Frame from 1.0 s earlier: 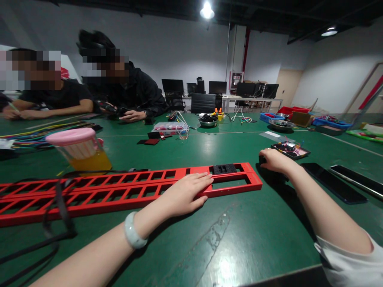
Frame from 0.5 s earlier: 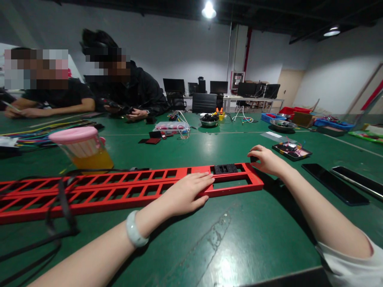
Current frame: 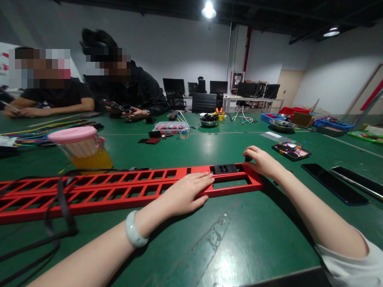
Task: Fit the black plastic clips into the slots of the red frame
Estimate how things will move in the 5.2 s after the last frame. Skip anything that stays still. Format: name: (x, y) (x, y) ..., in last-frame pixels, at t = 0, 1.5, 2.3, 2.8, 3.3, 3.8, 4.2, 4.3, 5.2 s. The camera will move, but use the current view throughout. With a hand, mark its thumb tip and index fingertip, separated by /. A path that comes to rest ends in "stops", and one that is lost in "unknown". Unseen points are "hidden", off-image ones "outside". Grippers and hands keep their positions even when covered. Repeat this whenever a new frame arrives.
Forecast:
black plastic clip: (248, 158) (240, 165) (239, 166) stops
right hand: (247, 163)/(243, 159) (241, 171)/(237, 161) (240, 173)/(235, 163) (241, 172)/(235, 164) (240, 171)/(235, 165) (242, 174)/(235, 165) (240, 169)/(233, 166) (241, 169)/(233, 166) (246, 164)/(240, 159)

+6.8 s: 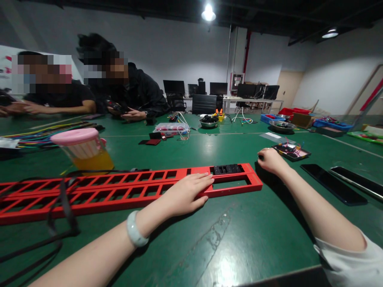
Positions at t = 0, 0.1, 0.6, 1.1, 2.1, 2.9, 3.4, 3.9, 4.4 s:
black plastic clip: (261, 157) (257, 156) (236, 165) (219, 180) (215, 183) stops
right hand: (259, 159)/(256, 157) (255, 158)/(253, 157) (233, 169)/(230, 160) (223, 185)/(215, 174) (217, 190)/(211, 181) stops

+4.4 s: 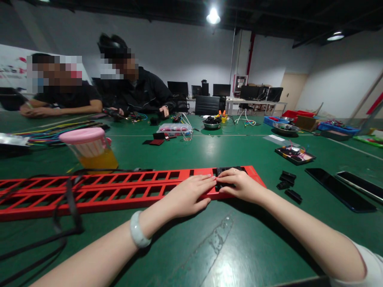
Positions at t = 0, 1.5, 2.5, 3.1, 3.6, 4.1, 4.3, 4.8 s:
right hand: (221, 190)/(215, 184) (219, 194)/(213, 186) (217, 203)/(215, 180) (226, 183)/(221, 171) (260, 167)/(268, 160) (265, 181)/(268, 178) (257, 175)/(263, 177) (254, 166)/(261, 170)

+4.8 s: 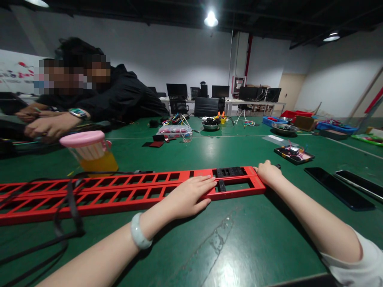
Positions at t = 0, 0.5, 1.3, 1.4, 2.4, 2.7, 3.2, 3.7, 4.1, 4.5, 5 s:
black plastic clip: hidden hidden (258, 163) (258, 163) (241, 160) (232, 171) (228, 184) stops
right hand: (254, 166)/(261, 170) (253, 164)/(254, 166) (259, 162)/(259, 163) (259, 162)/(259, 161) (240, 168)/(241, 156) (232, 183)/(229, 168) (229, 194)/(223, 178) stops

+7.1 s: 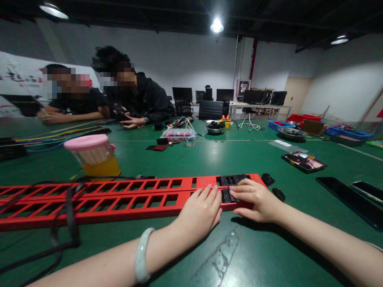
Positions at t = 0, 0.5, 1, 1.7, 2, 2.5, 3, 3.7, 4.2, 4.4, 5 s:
right hand: (237, 216)/(228, 197) (239, 225)/(229, 197) (236, 227)/(229, 198) (232, 208)/(230, 198) (234, 206)/(230, 194) (234, 205)/(228, 190) (236, 204)/(230, 193) (235, 202)/(232, 193) (233, 202)/(231, 193) stops

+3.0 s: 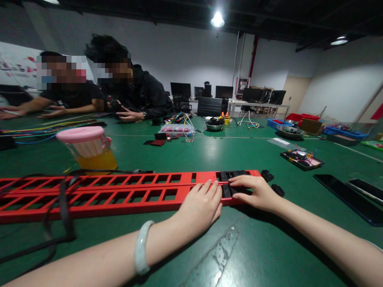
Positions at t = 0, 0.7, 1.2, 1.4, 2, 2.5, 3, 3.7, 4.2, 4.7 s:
black plastic clip: (278, 190) (278, 190) (278, 190) (278, 190) (278, 190) (278, 190) (276, 187) (273, 183) (242, 182) (240, 187)
right hand: (236, 198)/(230, 187) (236, 196)/(232, 187) (233, 197)/(231, 187) (233, 197)/(230, 185) (232, 197)/(229, 189) (233, 199)/(229, 193) (247, 181)/(243, 176) (275, 191)/(268, 181) (243, 193)/(237, 174) (242, 197)/(234, 179)

